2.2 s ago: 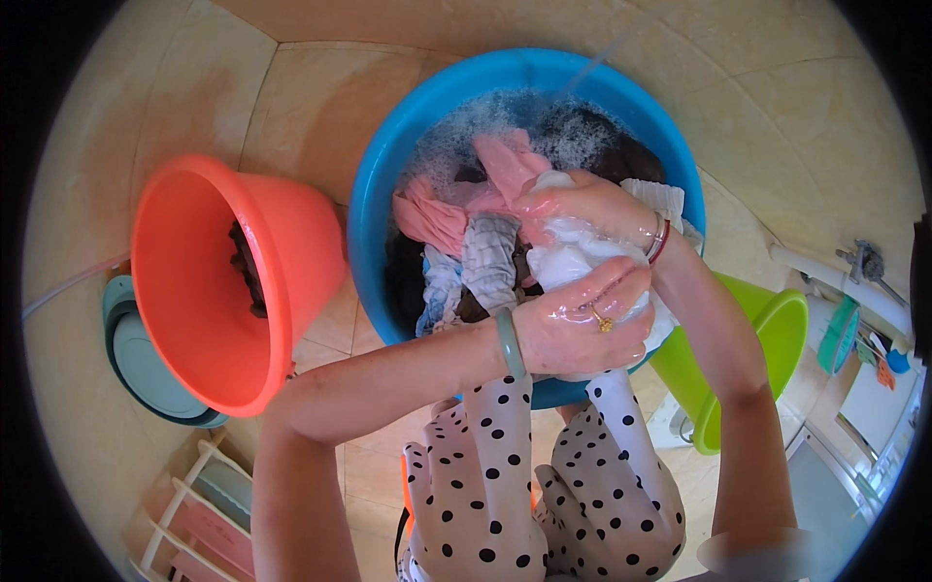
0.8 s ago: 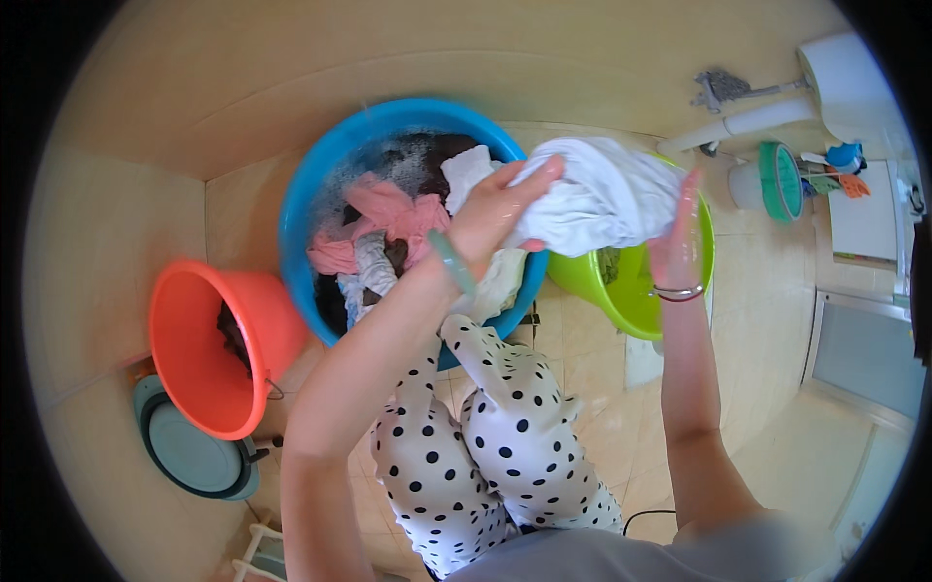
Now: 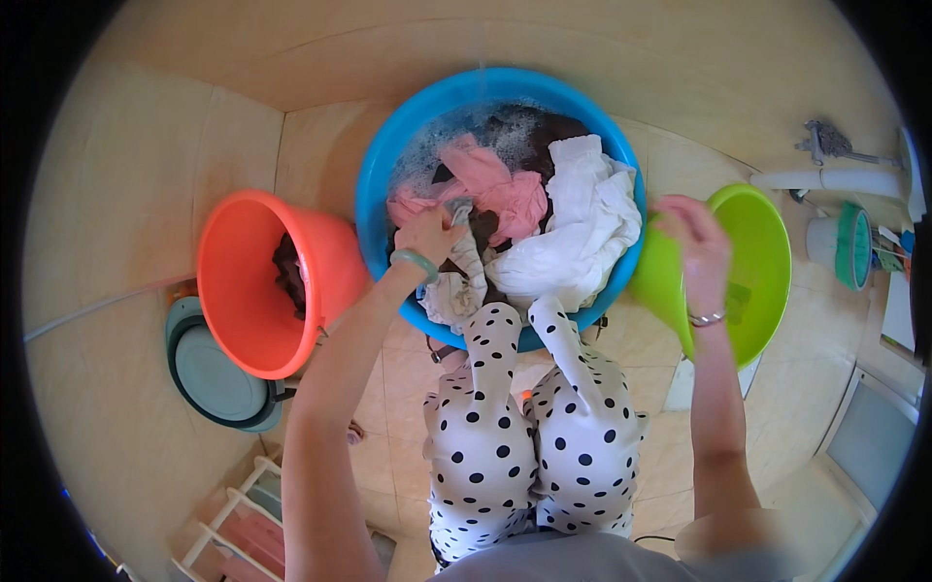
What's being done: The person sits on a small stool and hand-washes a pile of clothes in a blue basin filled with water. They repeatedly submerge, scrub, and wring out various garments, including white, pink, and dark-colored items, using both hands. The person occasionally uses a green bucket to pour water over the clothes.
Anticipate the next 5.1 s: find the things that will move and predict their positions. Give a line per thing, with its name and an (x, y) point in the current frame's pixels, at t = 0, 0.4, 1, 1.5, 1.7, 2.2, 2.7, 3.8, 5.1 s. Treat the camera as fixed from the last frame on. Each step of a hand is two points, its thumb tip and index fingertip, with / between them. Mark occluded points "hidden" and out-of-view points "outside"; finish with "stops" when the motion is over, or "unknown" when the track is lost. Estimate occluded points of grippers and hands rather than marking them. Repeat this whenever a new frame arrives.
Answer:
brown and white checked garment: (466, 250) (455, 159) (481, 170) (455, 157) (453, 175) (470, 179) (481, 169) (476, 175) (456, 185)
left hand: (466, 228)/(446, 224) (425, 82)/(418, 102) (467, 168)/(460, 155) (433, 136)/(460, 127) (438, 142)/(461, 132) (442, 156)/(458, 153) (446, 159)/(443, 155) (443, 160)/(455, 154) (430, 153)/(445, 141)
right hand: (665, 218)/(661, 206) (482, 180)/(490, 164) (486, 156)/(493, 137) (443, 187)/(443, 168) (420, 237)/(425, 220) (458, 143)/(465, 143) (483, 146)/(492, 143) (472, 132)/(480, 137) (435, 143)/(444, 148)

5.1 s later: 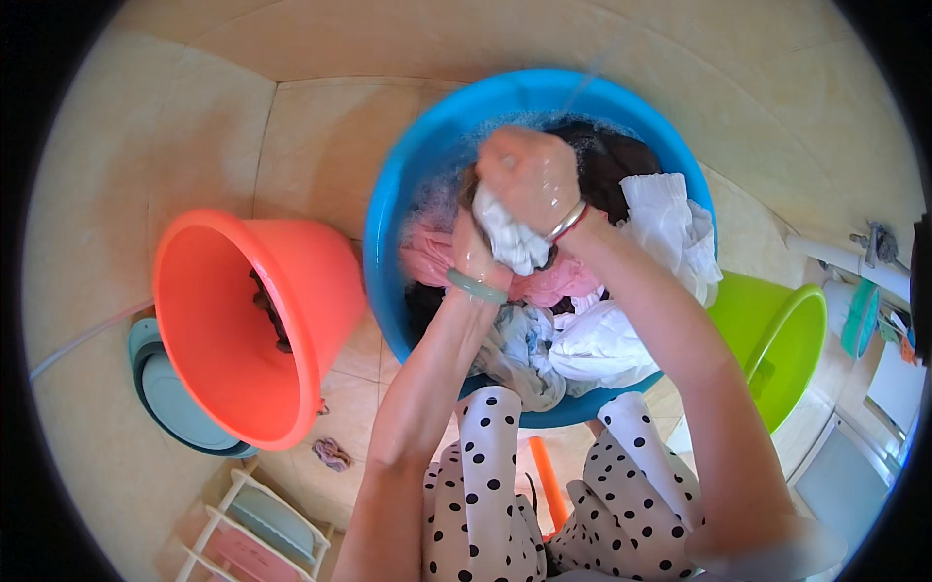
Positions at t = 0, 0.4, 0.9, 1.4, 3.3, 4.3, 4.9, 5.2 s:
brown and white checked garment: (504, 227) (488, 185) (484, 191) (561, 254) (538, 245) (802, 387) (762, 371) (762, 371)
pink garment: (542, 281) (542, 281) (542, 281) (542, 281) (542, 281) (542, 281) (529, 246) (527, 250)
left hand: (471, 174)/(490, 157) (477, 174)/(449, 168) (458, 186)/(464, 179) (523, 226)/(543, 197) (492, 215)/(504, 198) (807, 365)/(796, 355) (499, 257)/(501, 228) (494, 195)/(488, 183)
right hand: (484, 164)/(493, 171) (514, 162)/(532, 148) (511, 206)/(518, 191) (596, 184)/(566, 163) (581, 224)/(565, 194) (844, 370)/(849, 362) (704, 305)/(704, 284) (554, 258)/(555, 190)

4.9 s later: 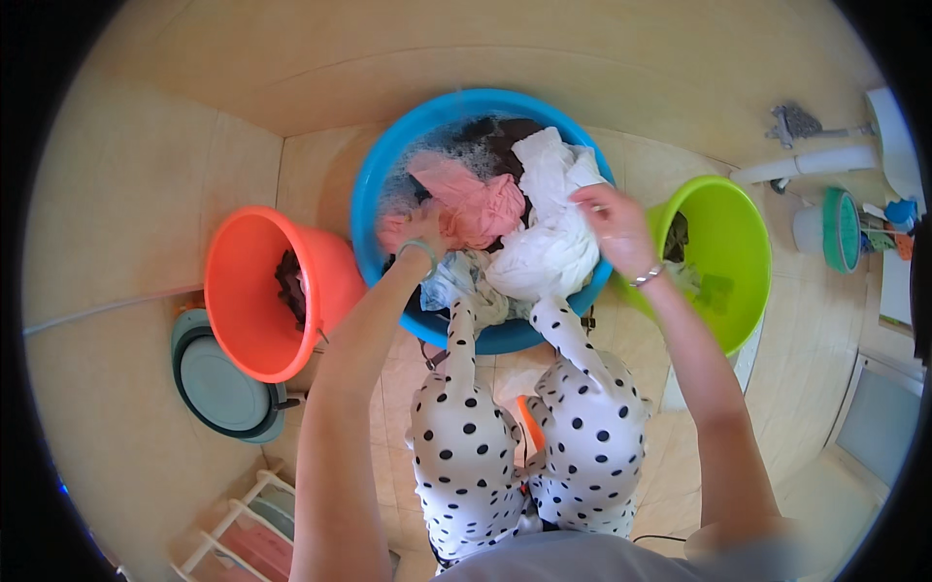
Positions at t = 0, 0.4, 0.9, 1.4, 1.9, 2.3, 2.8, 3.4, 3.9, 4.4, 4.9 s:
pink garment: (459, 207) (438, 194) (430, 165) (441, 169) (407, 173) (404, 177) (426, 196) (436, 190) (404, 176) (401, 189) (417, 197)
left hand: (452, 228)/(450, 207) (420, 171)/(419, 167) (415, 183)/(412, 170) (446, 199)/(445, 185) (399, 182)/(431, 169) (419, 186)/(439, 167) (427, 199)/(441, 189) (425, 181)/(421, 180) (407, 175)/(437, 165) (405, 194)/(428, 180) (417, 196)/(415, 190)
right hand: (587, 210)/(581, 195) (488, 219)/(477, 172) (471, 169)/(463, 137) (453, 187)/(455, 168) (437, 194)/(431, 173) (420, 249)/(405, 222) (425, 182)/(433, 176) (457, 179)/(455, 173) (412, 253)/(408, 239) (399, 194)/(405, 186) (445, 190)/(436, 181)

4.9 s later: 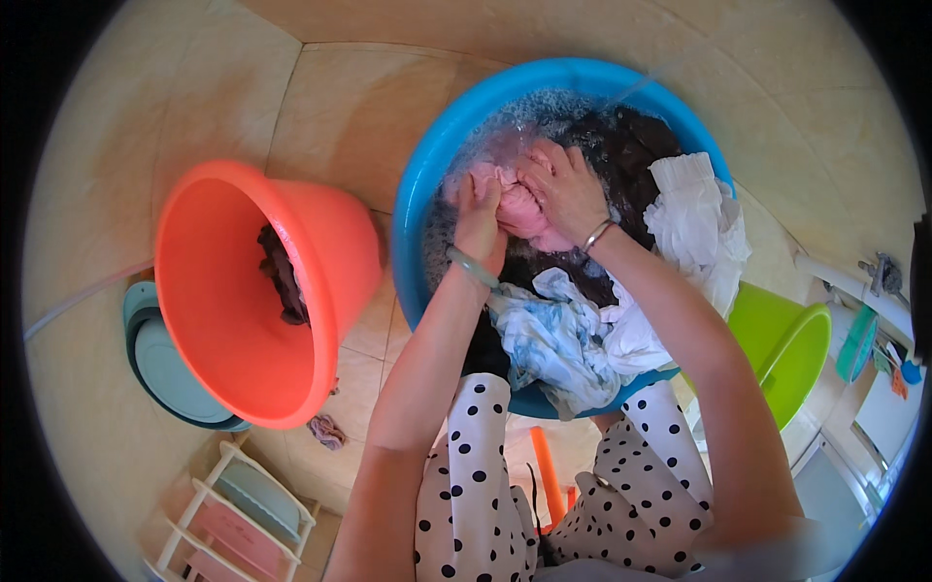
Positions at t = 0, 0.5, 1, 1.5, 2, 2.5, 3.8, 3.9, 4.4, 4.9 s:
pink garment: (514, 196) (526, 203) (527, 197) (542, 181) (517, 181) (548, 199) (525, 179) (525, 191) (536, 192) (572, 213)
left hand: (496, 179)/(487, 163) (481, 156)/(530, 152) (495, 186)/(524, 168) (497, 183)/(484, 169) (511, 160)/(521, 151) (506, 173)/(561, 164) (506, 154)/(525, 141) (489, 152)/(528, 147) (523, 174)/(557, 165) (523, 207)/(511, 182)
right hand: (534, 180)/(524, 162) (508, 268)/(503, 249) (490, 241)/(493, 229) (571, 135)/(577, 122) (533, 171)/(531, 166) (490, 294)/(500, 276) (534, 177)/(535, 172) (523, 237)/(521, 225) (503, 241)/(517, 231) (687, 216)/(684, 207)

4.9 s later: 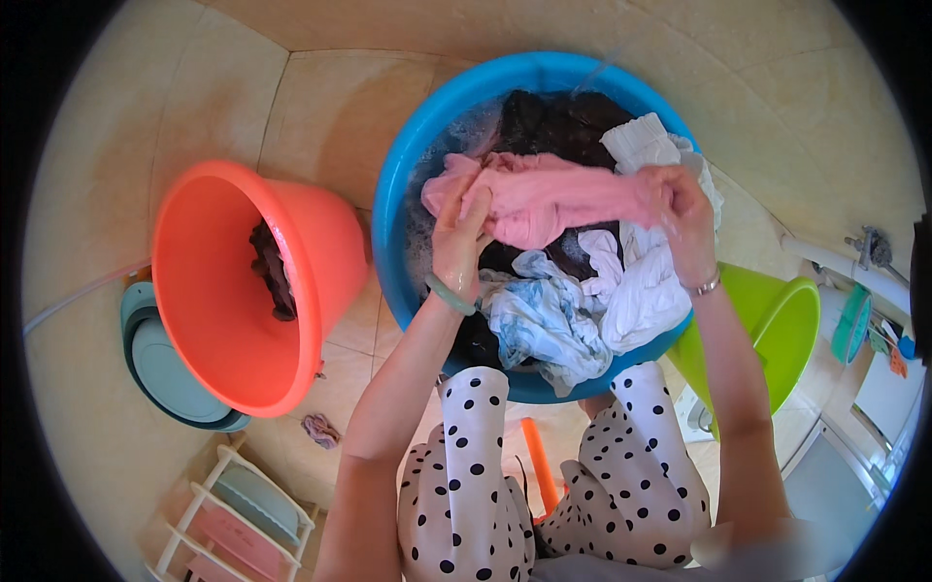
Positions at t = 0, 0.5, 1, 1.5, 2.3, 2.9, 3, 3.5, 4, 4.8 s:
pink garment: (532, 196) (517, 215) (546, 209) (533, 215) (526, 183) (524, 197) (524, 192) (481, 218) (566, 234) (588, 269)
left hand: (485, 194)/(476, 174) (496, 249)/(477, 199) (532, 270)/(529, 197) (523, 230)/(494, 201) (484, 147)/(512, 119) (465, 240)/(450, 185) (525, 262)/(524, 177) (422, 279)/(421, 258) (455, 217)/(481, 183) (329, 318)/(368, 283)
right hand: (643, 190)/(641, 182) (588, 218)/(587, 207) (615, 264)/(611, 236) (585, 238)/(591, 197) (579, 203)/(575, 166) (612, 207)/(607, 194) (567, 241)/(560, 212) (556, 236)/(557, 224) (717, 242)/(710, 234) (729, 257)/(742, 181)

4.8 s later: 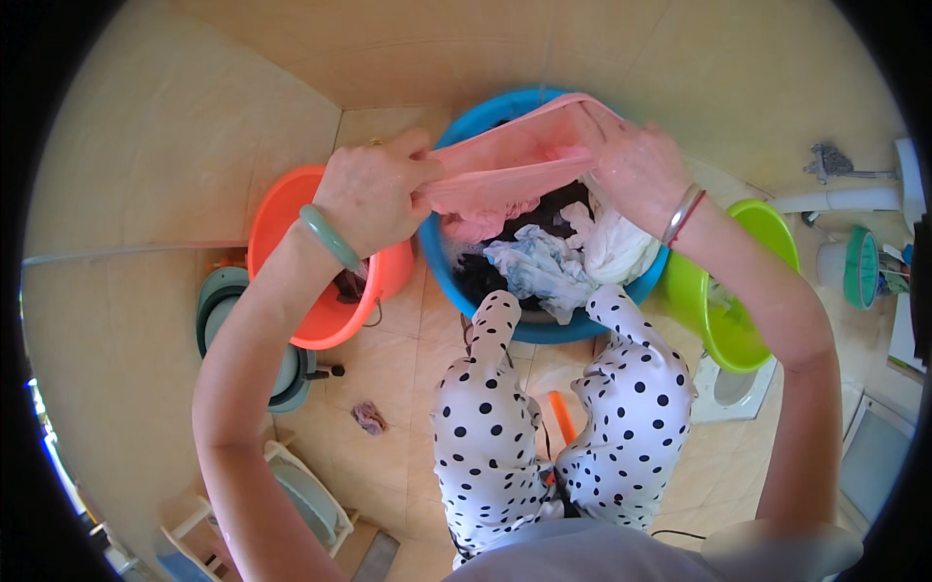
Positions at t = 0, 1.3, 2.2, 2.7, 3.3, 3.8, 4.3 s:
pink garment: (507, 167) (505, 183) (493, 177) (490, 98) (471, 124) (511, 172) (509, 189)
left hand: (405, 190)/(421, 177) (501, 205)/(500, 197) (458, 175)/(453, 175) (336, 1)/(336, 13) outside (504, 187)/(500, 179) (503, 194)/(497, 181)
right hand: (608, 163)/(589, 118) (518, 182)/(502, 159) (549, 166)/(535, 130) (611, 22)/outside (567, 49)/outside (526, 196)/(513, 155) (529, 192)/(525, 185)

